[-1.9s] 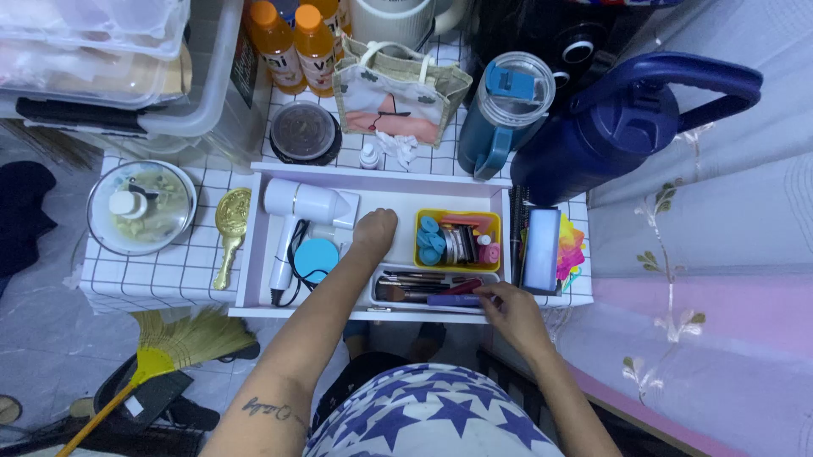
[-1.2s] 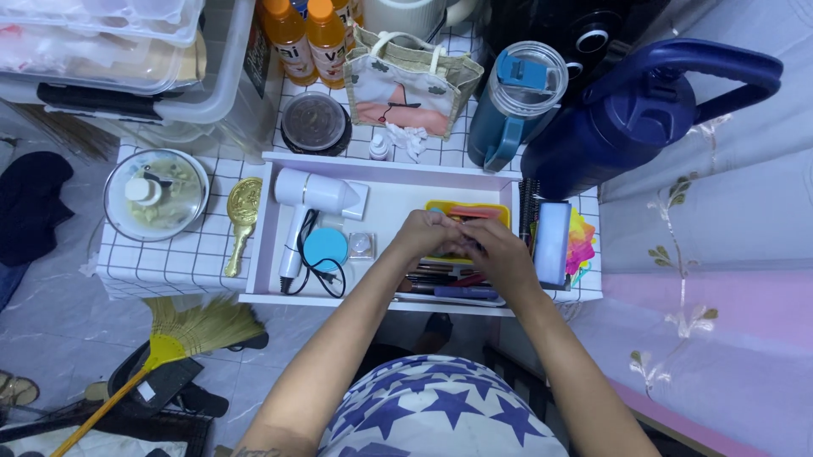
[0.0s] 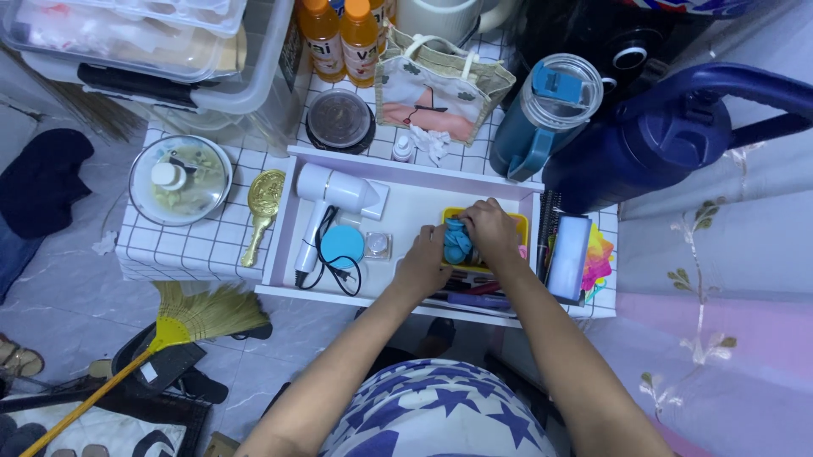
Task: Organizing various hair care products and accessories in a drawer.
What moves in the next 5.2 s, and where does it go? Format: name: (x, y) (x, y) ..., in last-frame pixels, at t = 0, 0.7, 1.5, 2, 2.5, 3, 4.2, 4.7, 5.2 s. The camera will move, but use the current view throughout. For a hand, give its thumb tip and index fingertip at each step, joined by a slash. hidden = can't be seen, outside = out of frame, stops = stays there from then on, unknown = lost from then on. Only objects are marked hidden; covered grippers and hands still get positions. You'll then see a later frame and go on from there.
purple and red cosmetic tubes: (476, 296) (467, 298) (512, 292) (503, 294) (429, 239) (409, 239) (413, 248) (402, 246) (407, 246)
slim bronze makeup pencil: hidden hidden hidden hidden hidden hidden (441, 276) (472, 271) (477, 269)
left hand: (444, 267)/(443, 226) (457, 262)/(452, 218) (418, 290)/(422, 284) (477, 301)/(483, 279) (423, 263)/(423, 258) (424, 256)/(417, 253) (438, 279)/(424, 277) (441, 278)/(424, 272) (447, 279)/(429, 274)
right hand: (464, 220)/(462, 217) (480, 311)/(472, 290) (502, 303)/(498, 294) (497, 304)/(493, 293) (486, 284)/(482, 286) (468, 292)/(460, 279) (456, 286)/(450, 274) (501, 256)/(485, 264) (489, 260)/(478, 257)

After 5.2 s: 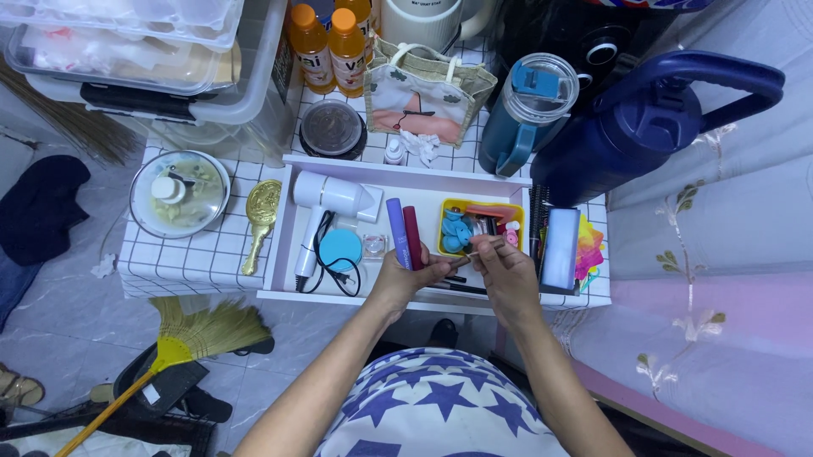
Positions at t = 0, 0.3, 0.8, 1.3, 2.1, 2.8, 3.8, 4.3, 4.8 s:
purple and red cosmetic tubes: (404, 235) (401, 235) (398, 234) (397, 230) (383, 206) (388, 193) (339, 241) (323, 255) (324, 252)
slim bronze makeup pencil: (473, 254) (477, 251) (471, 250) (464, 249) (459, 215) (463, 203) (403, 260) (391, 268) (394, 265)
left hand: (445, 266)/(427, 262) (443, 262)/(425, 259) (442, 262)/(421, 259) (442, 259)/(422, 255) (441, 230)/(416, 228) (448, 215)/(422, 216) (387, 266)/(364, 264) (375, 277)/(354, 275) (375, 274)/(356, 273)
right hand: (484, 245)/(473, 242) (482, 246)/(492, 231) (485, 243)/(490, 217) (474, 244)/(482, 209) (449, 227)/(477, 202) (463, 206)/(483, 191) (446, 277)/(441, 278) (436, 284)/(442, 286) (463, 281)/(458, 271)

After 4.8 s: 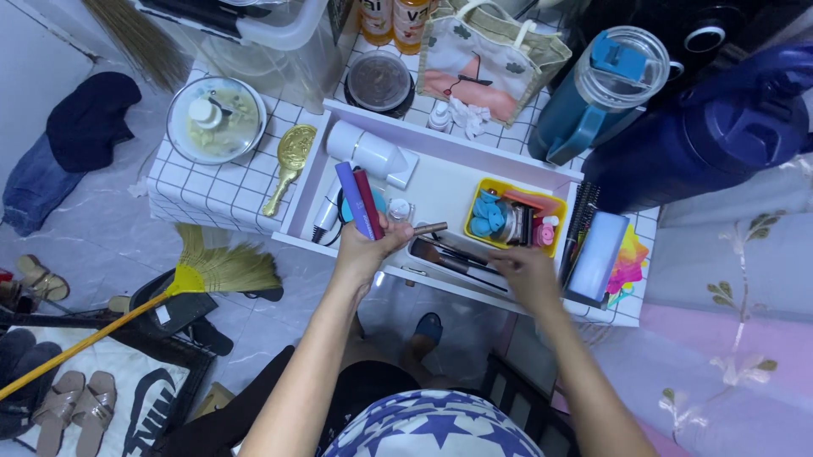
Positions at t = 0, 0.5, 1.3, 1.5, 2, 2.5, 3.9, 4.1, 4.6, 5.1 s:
purple and red cosmetic tubes: (360, 202) (345, 209) (394, 214) (381, 210) (332, 211) (339, 212) (522, 274) (524, 272) (507, 270) (504, 277)
slim bronze makeup pencil: (428, 228) (415, 232) (437, 257) (434, 255) hidden hidden hidden hidden hidden hidden
thin black makeup brush: hidden hidden hidden hidden hidden (473, 261) (481, 240) stops
left hand: (407, 234)/(388, 230) (393, 239)/(373, 233) (433, 245)/(409, 241) (421, 237)/(403, 237) (375, 225)/(360, 236) (377, 224)/(368, 237) (487, 267)/(498, 263) (486, 266)/(498, 262) (484, 265)/(495, 263) (493, 269)/(496, 265)
right hand: (496, 262)/(492, 251) (468, 252)/(464, 245) (445, 265)/(438, 250) (451, 260)/(448, 245) (481, 246)/(480, 244) (494, 272)/(503, 270) (542, 260)/(545, 249) (528, 291)/(524, 289) (508, 285)/(511, 291) (503, 293)/(508, 286)

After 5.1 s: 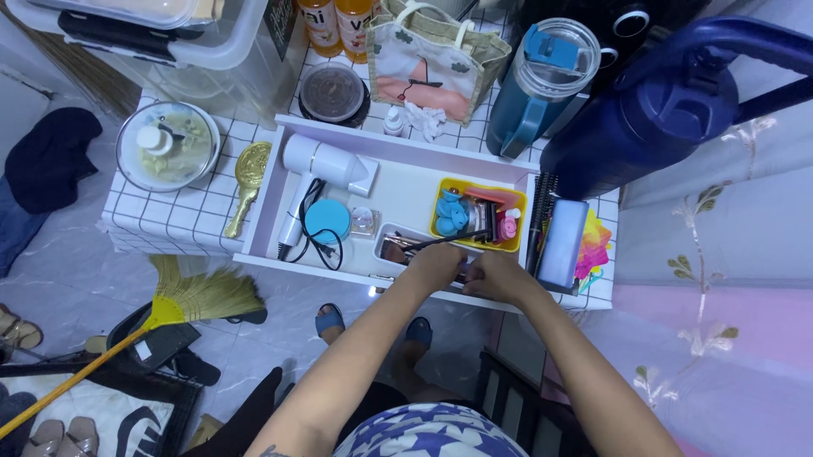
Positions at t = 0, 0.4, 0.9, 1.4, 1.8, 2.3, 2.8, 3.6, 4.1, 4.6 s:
thin black makeup brush: (447, 240) (463, 247) (438, 253) (443, 258) (450, 257) (447, 255) (452, 264) (452, 264) hidden hidden
wooden comb: hidden hidden hidden hidden hidden hidden hidden (548, 245) (393, 207) (399, 209)
left hand: (458, 269)/(460, 265) (447, 265)/(454, 262) (395, 258)/(391, 246) (416, 267)/(429, 258) (418, 255)/(424, 254) (414, 250)/(416, 252) (410, 252)/(412, 250) (381, 267)/(372, 249) (328, 237)/(328, 230) (401, 235)/(401, 216)
right hand: (467, 291)/(473, 284) (551, 293)/(555, 290) (479, 272)/(482, 266) (465, 275)/(460, 266) (470, 271)/(470, 266) (467, 276)/(474, 273) (547, 253)/(549, 248) (551, 253)/(558, 258) (402, 209)/(409, 221) (558, 254)/(591, 240)

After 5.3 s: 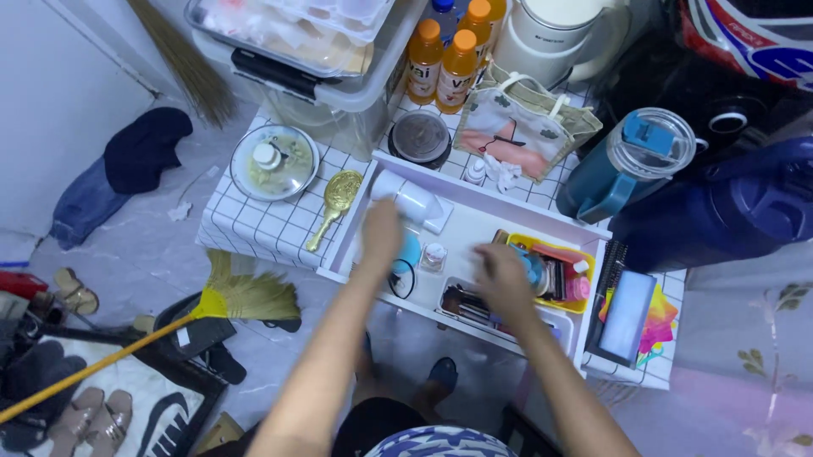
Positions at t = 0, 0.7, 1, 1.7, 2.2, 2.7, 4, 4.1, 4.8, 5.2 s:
wooden comb: (498, 240) (498, 240) (498, 240) (498, 240) (498, 240) (498, 240) (498, 240) (498, 240) (493, 256) (514, 214)
round turquoise container: (406, 249) (406, 249) (406, 249) (428, 250) (405, 243) hidden (413, 250) stops
small clear square box: (433, 256) (433, 256) (433, 256) (433, 256) (452, 250) (452, 243) (489, 258) (488, 260) (469, 242) (482, 249)
clear plastic lid: hidden hidden hidden (486, 225) (486, 159) (485, 167) stops
left hand: (396, 215)/(395, 212) (377, 249)/(376, 245) (377, 249)/(373, 242) (431, 260)/(434, 228) (443, 262)/(449, 239) (445, 263)/(451, 237) (480, 272)/(490, 243) (486, 272)/(496, 247) (467, 255)/(473, 236) (476, 262)/(484, 246)
right hand: (477, 265)/(476, 250) (428, 214)/(424, 210) (425, 226)/(421, 226) (510, 211)/(494, 213) (484, 166)/(486, 149) (501, 166)/(519, 144) (495, 234)/(492, 218) (501, 229)/(496, 224) (482, 240)/(484, 238) (513, 225)/(510, 220)

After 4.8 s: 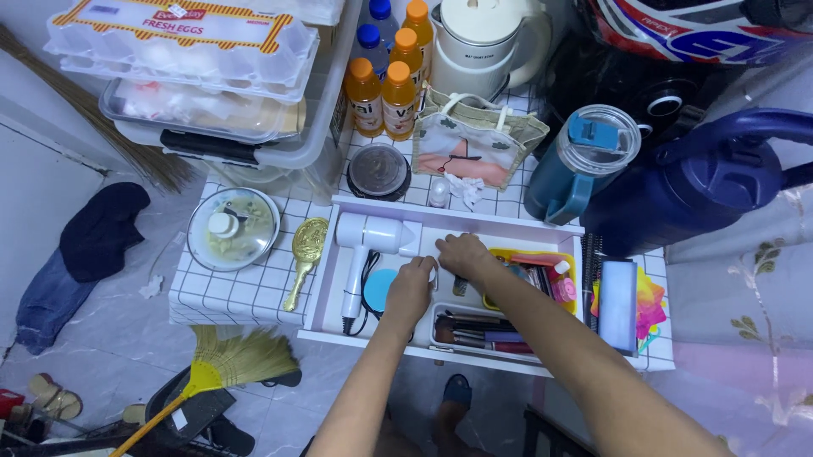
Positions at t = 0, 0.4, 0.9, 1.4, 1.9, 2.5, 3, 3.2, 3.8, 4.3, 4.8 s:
wooden comb: (460, 278) (466, 240) (464, 229) (417, 274) (508, 260) (478, 275) (400, 301) (404, 298) (461, 291) (460, 311) (450, 332)
white hair dryer with black cord: (366, 241) (366, 241) (366, 241) (366, 241) (366, 241) (366, 241) (360, 241) (366, 243) (363, 225) (384, 245) (376, 248)
round turquoise container: (380, 288) (380, 288) (380, 288) (388, 294) (433, 269) (457, 257) stops
small clear square box: (431, 273) (445, 277) (462, 288) stops
left hand: (432, 285)/(434, 266) (443, 290)/(447, 272) (450, 290)/(449, 259) (370, 306)/(383, 268) (437, 292)/(413, 263) (389, 303)/(390, 292) (356, 285)/(330, 262) (365, 287)/(345, 276) (372, 283)/(348, 248) (377, 300)/(367, 258) (380, 295)/(364, 258)
right hand: (447, 262)/(449, 259) (469, 249)/(465, 244) (472, 225)/(477, 213) (420, 265)/(428, 234) (523, 251)/(540, 219) (495, 261)/(506, 229) (402, 288)/(403, 261) (407, 288)/(410, 261) (477, 281)/(483, 248) (474, 298)/(478, 265) (462, 315)/(461, 283)

